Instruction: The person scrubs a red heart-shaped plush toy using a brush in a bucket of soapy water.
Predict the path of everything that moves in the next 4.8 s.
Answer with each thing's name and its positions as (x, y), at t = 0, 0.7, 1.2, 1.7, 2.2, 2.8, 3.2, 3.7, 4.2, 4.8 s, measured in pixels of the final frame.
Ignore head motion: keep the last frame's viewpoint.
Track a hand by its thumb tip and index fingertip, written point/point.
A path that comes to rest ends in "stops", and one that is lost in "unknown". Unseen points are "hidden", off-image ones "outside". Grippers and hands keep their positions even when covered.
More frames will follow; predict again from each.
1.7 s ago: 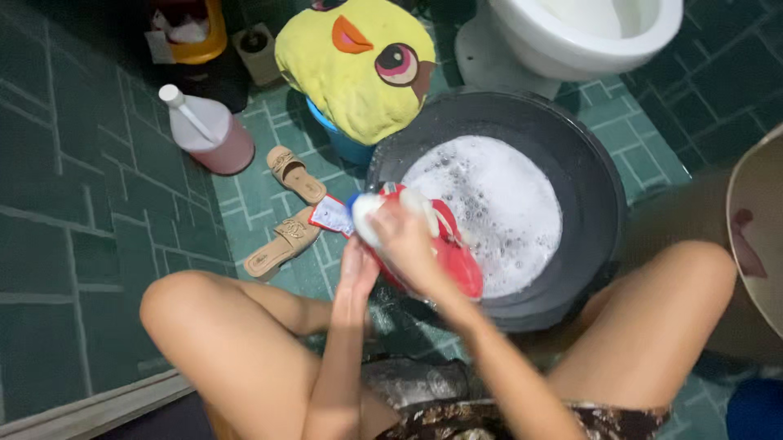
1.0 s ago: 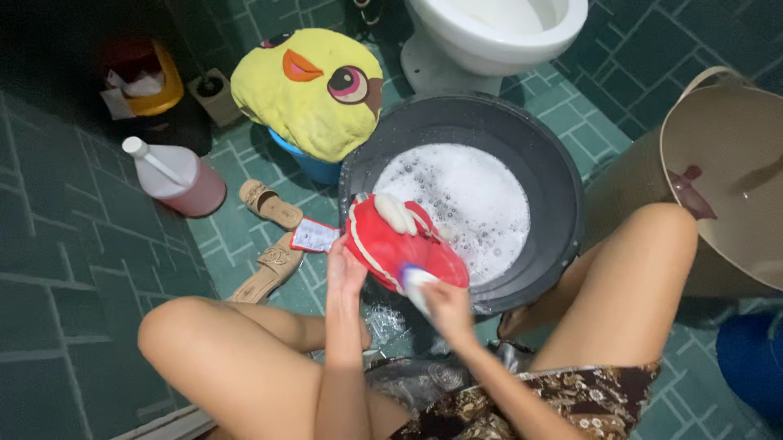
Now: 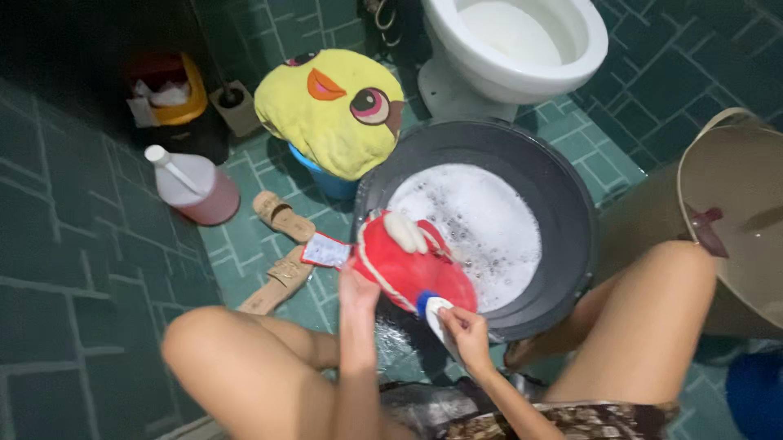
red plush toy: (410, 263) (421, 265) (408, 281) (377, 289) (377, 285) (385, 275) (383, 291) (387, 294) (390, 288) (399, 321)
blue and white scrub brush: (439, 318) (497, 224) (489, 252) (505, 244) (439, 196) (345, 220) (338, 230) (351, 245) (389, 222) (365, 251)
left hand: (351, 259)/(364, 241) (433, 225)/(407, 204) (407, 249)/(397, 244) (359, 265)/(345, 251) (368, 289)/(321, 254) (363, 279)/(357, 257) (364, 282)/(360, 259) (370, 280)/(360, 260) (372, 281)/(360, 260) (352, 258)/(358, 269)
right hand: (439, 312)/(438, 324) (494, 234)/(492, 239) (485, 244)/(482, 244) (500, 239)/(502, 236) (435, 197)/(440, 199) (344, 207)/(346, 205) (335, 220)/(334, 217) (354, 235)/(348, 232) (376, 214)/(385, 216) (366, 277)/(363, 221)

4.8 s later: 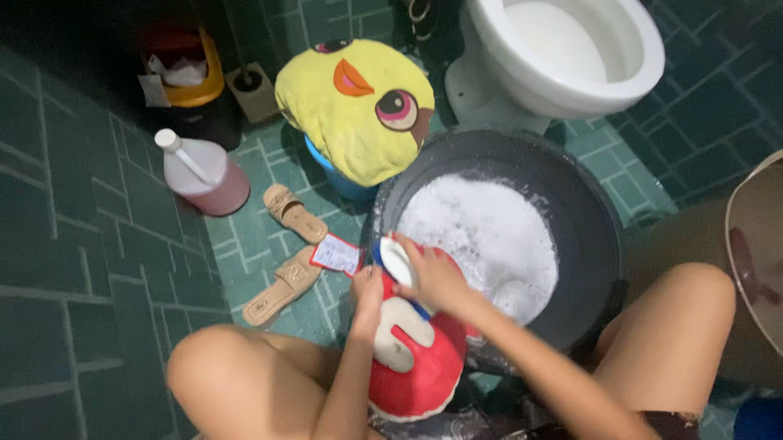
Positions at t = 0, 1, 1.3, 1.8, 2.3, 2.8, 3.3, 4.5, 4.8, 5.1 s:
red plush toy: (418, 336) (429, 317) (441, 327) (447, 317) (451, 310) (456, 309) (441, 316) (395, 313) (404, 314) (413, 317)
blue and white scrub brush: (398, 266) (404, 244) (436, 267) (421, 226) (438, 215) (435, 221) (436, 239) (461, 291) (416, 228) (478, 312)
left hand: (375, 265)/(380, 277) (386, 257)/(401, 265) (378, 260)/(406, 257) (446, 289)/(436, 280) (443, 300)/(435, 283) (440, 297)/(429, 278) (421, 291)/(411, 278) (358, 265)/(347, 257) (357, 277)/(352, 269) (361, 278)/(354, 265)
right hand: (397, 293)/(399, 234) (387, 225)/(407, 226) (416, 255)/(419, 227) (415, 235)/(409, 202) (448, 245)/(419, 205) (449, 245)/(418, 206) (438, 260)/(418, 218) (454, 292)/(468, 254) (411, 236)/(429, 208) (474, 323)/(489, 273)

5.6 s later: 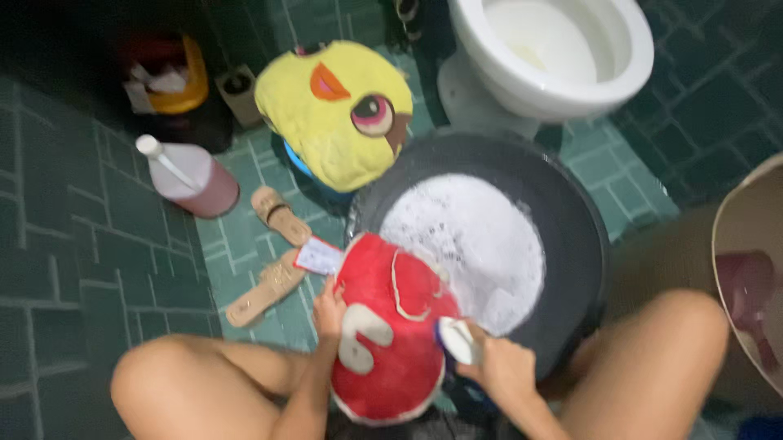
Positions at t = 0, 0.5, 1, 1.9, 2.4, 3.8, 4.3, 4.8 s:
red plush toy: (389, 328) (384, 318) (390, 324) (389, 329) (399, 339) (403, 313) (402, 330) (401, 332)
blue and white scrub brush: (459, 345) (383, 294) (388, 267) (485, 313) (413, 278) (434, 267) (413, 249) (404, 239)
left hand: (342, 286)/(333, 273) (342, 288)/(337, 274) (342, 286)/(334, 275) (348, 286)/(342, 274) (371, 280)/(349, 259) (396, 258)/(403, 279) (390, 261)/(396, 283) (387, 264)/(393, 285)
right hand: (460, 364)/(466, 311) (386, 316)/(399, 275) (384, 243)/(387, 241) (480, 285)/(495, 276) (403, 281)/(418, 262) (426, 275)/(447, 247) (407, 259)/(422, 229) (394, 237)/(410, 218)

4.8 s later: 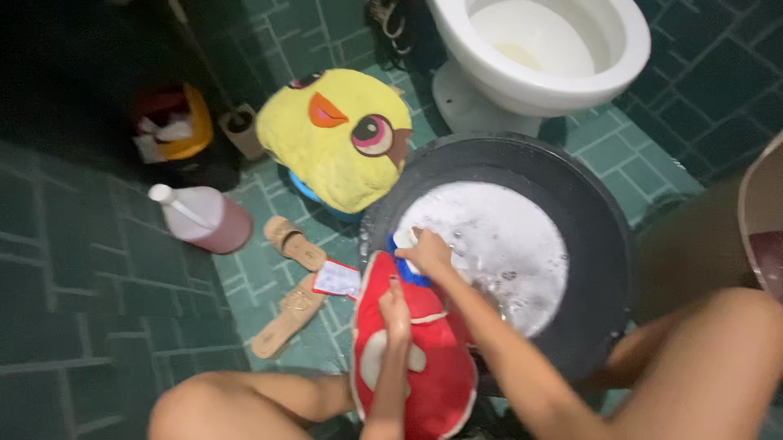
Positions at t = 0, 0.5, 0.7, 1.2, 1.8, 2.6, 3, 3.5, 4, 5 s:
red plush toy: (416, 348) (408, 345) (404, 345) (411, 341) (401, 340) (411, 332) (408, 344) (408, 349) (409, 343) (414, 351)
blue and white scrub brush: (407, 254) (443, 291) (449, 338) (443, 281) (448, 248) (477, 248) (459, 276) (451, 264) (455, 264) (428, 237)
left hand: (394, 280)/(402, 301) (389, 277)/(396, 294) (385, 275)/(393, 298) (390, 275)/(400, 297) (389, 282)/(398, 301) (410, 320)/(403, 336) (413, 330)/(398, 348) (417, 328)/(408, 343) (415, 326)/(410, 338) (414, 321)/(406, 342)
right hand: (396, 253)/(411, 232) (439, 267)/(450, 276) (447, 329)/(459, 303) (438, 269)/(447, 272) (443, 256)/(463, 242) (476, 251)/(486, 220) (463, 293)/(439, 249) (457, 285)/(434, 250) (456, 271)/(465, 242) (429, 232)/(444, 214)

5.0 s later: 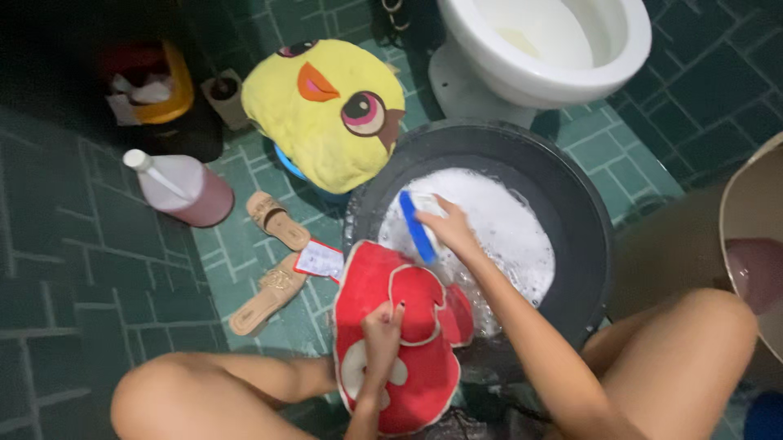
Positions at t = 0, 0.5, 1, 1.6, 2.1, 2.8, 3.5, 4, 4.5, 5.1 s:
red plush toy: (399, 336) (398, 349) (392, 340) (416, 263) (425, 306) (430, 345) (432, 323) (455, 340) (455, 338) (474, 340)
blue and white scrub brush: (421, 224) (371, 270) (456, 325) (477, 241) (485, 297) (360, 264) (368, 237) (403, 241) (386, 255) (408, 276)
left hand: (401, 307)/(392, 327) (408, 303)/(403, 305) (398, 265)/(359, 262) (407, 236)/(386, 216) (393, 314)/(374, 308) (404, 331)/(395, 321) (414, 342)/(414, 328) (432, 361)/(433, 340) (434, 355)/(436, 333) (459, 370)/(453, 349)
right hand: (422, 219)/(438, 201) (367, 296)/(362, 243) (450, 320)/(465, 292) (471, 257)/(495, 226) (476, 304)/(500, 279) (349, 268)/(366, 234) (382, 255)/(365, 208) (424, 257)/(387, 221) (391, 272)/(369, 232) (412, 290)/(400, 248)

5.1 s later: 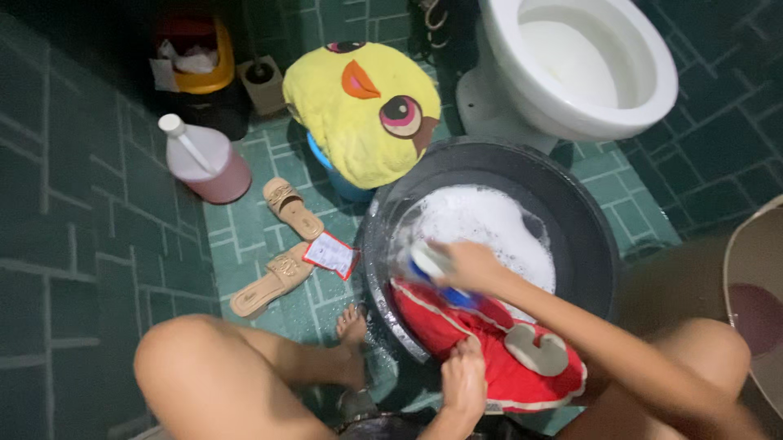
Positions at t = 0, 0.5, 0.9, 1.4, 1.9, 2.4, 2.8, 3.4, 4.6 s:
red plush toy: (492, 342) (491, 346) (515, 341) (518, 347) (488, 345) (472, 320) (411, 217) (375, 262) (386, 254)
blue and white scrub brush: (438, 271) (438, 270) (415, 290) (416, 309) (486, 295) (501, 276) (538, 293) (489, 212) (415, 194)
left hand: (473, 370)/(470, 349) (482, 378)/(477, 354) (480, 365)/(477, 346) (476, 363)/(475, 357) (419, 268)/(412, 265) (441, 249)/(435, 249) (396, 238)/(384, 211) (313, 286)/(315, 276) (397, 241)/(379, 221)
right hand: (441, 285)/(432, 244) (436, 279)/(431, 242) (404, 279)/(411, 262) (404, 292)/(407, 286) (495, 280)/(497, 283) (515, 264)/(502, 270) (507, 277)/(544, 279) (477, 218)/(511, 192) (404, 195)/(422, 189)

